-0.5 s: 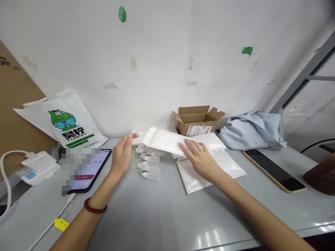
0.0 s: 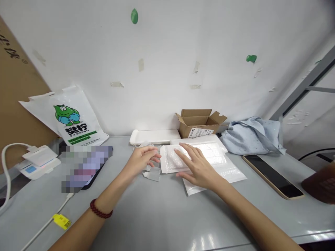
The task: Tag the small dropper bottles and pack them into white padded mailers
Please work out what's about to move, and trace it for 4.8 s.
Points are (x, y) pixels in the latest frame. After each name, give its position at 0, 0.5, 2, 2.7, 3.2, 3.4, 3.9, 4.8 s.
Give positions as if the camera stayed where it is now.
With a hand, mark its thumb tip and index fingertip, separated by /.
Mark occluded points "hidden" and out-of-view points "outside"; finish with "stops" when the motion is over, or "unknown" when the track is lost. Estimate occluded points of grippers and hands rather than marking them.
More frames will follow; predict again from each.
white padded mailer: (192, 158) (193, 158) (200, 167) (200, 166) (202, 166) (202, 165) (203, 166) (204, 167)
left hand: (158, 150)/(159, 150) (160, 159)/(165, 162) (161, 163)/(169, 166) (163, 162)/(172, 162) (134, 146)/(139, 144) (132, 149)/(135, 147) (134, 150)/(136, 150) (166, 161)/(169, 163)
right hand: (177, 174)/(175, 151) (180, 173)/(177, 151) (185, 177)/(177, 151) (186, 169)/(177, 151) (184, 164)/(181, 148) (185, 164)/(180, 149) (185, 164)/(181, 148) (185, 166)/(179, 151)

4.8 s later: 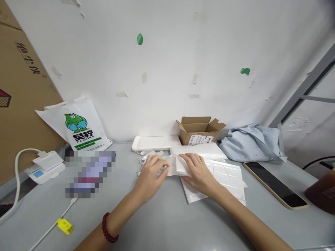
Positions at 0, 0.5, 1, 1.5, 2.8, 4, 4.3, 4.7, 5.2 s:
small clear dropper bottle: hidden hidden hidden hidden (145, 153) (170, 166) (171, 165) (171, 163) (171, 166)
left hand: (166, 167)/(170, 169) (148, 154)/(151, 151) (137, 153)/(140, 151) (161, 166)/(162, 171) (134, 149)/(135, 150) (165, 168)/(166, 171) (166, 168)/(168, 170) (164, 165)/(166, 167) (164, 164)/(167, 166)

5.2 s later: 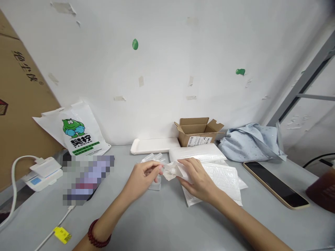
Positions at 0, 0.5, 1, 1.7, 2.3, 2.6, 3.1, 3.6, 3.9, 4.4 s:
white padded mailer: (203, 177) (196, 179) (186, 173) (189, 153) (189, 157) (186, 164) (186, 170) (183, 167) (181, 169) (184, 168)
small clear dropper bottle: hidden hidden hidden (147, 159) (150, 157) (159, 163) hidden hidden hidden hidden
left hand: (162, 167)/(166, 169) (167, 173)/(162, 178) (162, 167)/(156, 172) (142, 162)/(142, 164) (142, 153)/(143, 155) (155, 163)/(157, 164) (158, 170)/(164, 177) (152, 158)/(150, 158) (162, 171)/(162, 170) (165, 167)/(165, 168)
right hand: (181, 176)/(177, 162) (181, 185)/(174, 164) (185, 175)/(178, 159) (191, 161)/(192, 147) (191, 165)/(188, 151) (189, 171)/(182, 157) (185, 174)/(179, 161) (187, 172)/(181, 158) (186, 173)/(180, 158) (189, 171)/(179, 159)

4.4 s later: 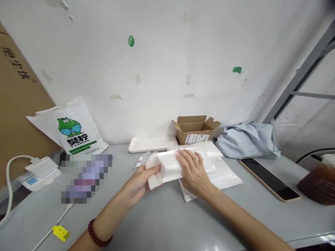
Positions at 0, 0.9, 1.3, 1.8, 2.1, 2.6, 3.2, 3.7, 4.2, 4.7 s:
white padded mailer: (182, 165) (187, 164) (189, 164) (198, 167) (202, 166) (208, 173) (207, 172) (212, 174) (208, 174) (207, 174)
left hand: (163, 164)/(163, 166) (154, 158)/(155, 170) (160, 168)/(161, 162) (167, 176)/(174, 168) (179, 180)/(179, 188) (185, 189)/(179, 174) (186, 195)/(185, 184) (191, 194)/(188, 185) (192, 201)/(188, 184) (184, 193)/(183, 183)
right hand: (186, 168)/(176, 157) (185, 168)/(175, 166) (184, 169)/(173, 164) (185, 172)/(176, 172) (186, 169)/(179, 168) (187, 165)/(186, 170) (184, 164)/(192, 169) (183, 166)/(191, 169) (181, 164)/(188, 165) (191, 158)/(197, 165)

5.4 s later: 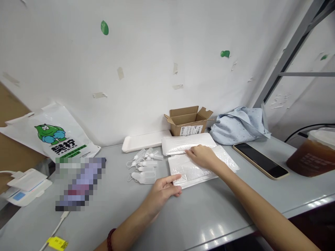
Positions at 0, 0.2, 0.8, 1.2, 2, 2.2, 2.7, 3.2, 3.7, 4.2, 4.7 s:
left hand: (181, 186)/(181, 175) (180, 185)/(181, 175) (164, 167)/(165, 159) (169, 142)/(167, 147) (171, 150)/(172, 151) (171, 150)/(172, 150) (170, 151)/(167, 155) (179, 164)/(173, 176) (143, 145)/(144, 145) (144, 145)/(145, 147) (138, 139)/(140, 139)
right hand: (187, 149)/(193, 158) (187, 150)/(193, 159) (188, 150)/(195, 160) (188, 151)/(196, 160) (187, 152)/(188, 156) (188, 151)/(194, 157) (190, 148)/(195, 152) (189, 147)/(190, 147) (185, 150)/(182, 147) stops

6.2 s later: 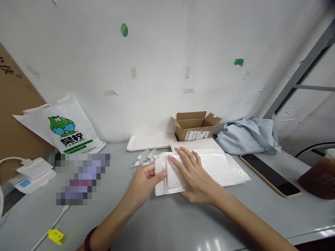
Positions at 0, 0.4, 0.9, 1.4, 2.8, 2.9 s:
white padded mailer: (193, 172) (192, 168) (194, 155) (195, 158) (195, 158) hidden
small clear dropper bottle: hidden hidden (142, 156) (141, 155) (153, 158) (153, 158)
left hand: (169, 171)/(171, 166) (167, 169)/(165, 175) (134, 159)/(131, 162) (134, 155)/(133, 160) (155, 161)/(157, 157) (155, 161)/(157, 158)
right hand: (182, 185)/(170, 158) (184, 178)/(175, 155) (189, 161)/(183, 148) (187, 162)/(182, 150) (187, 162)/(182, 151) unknown

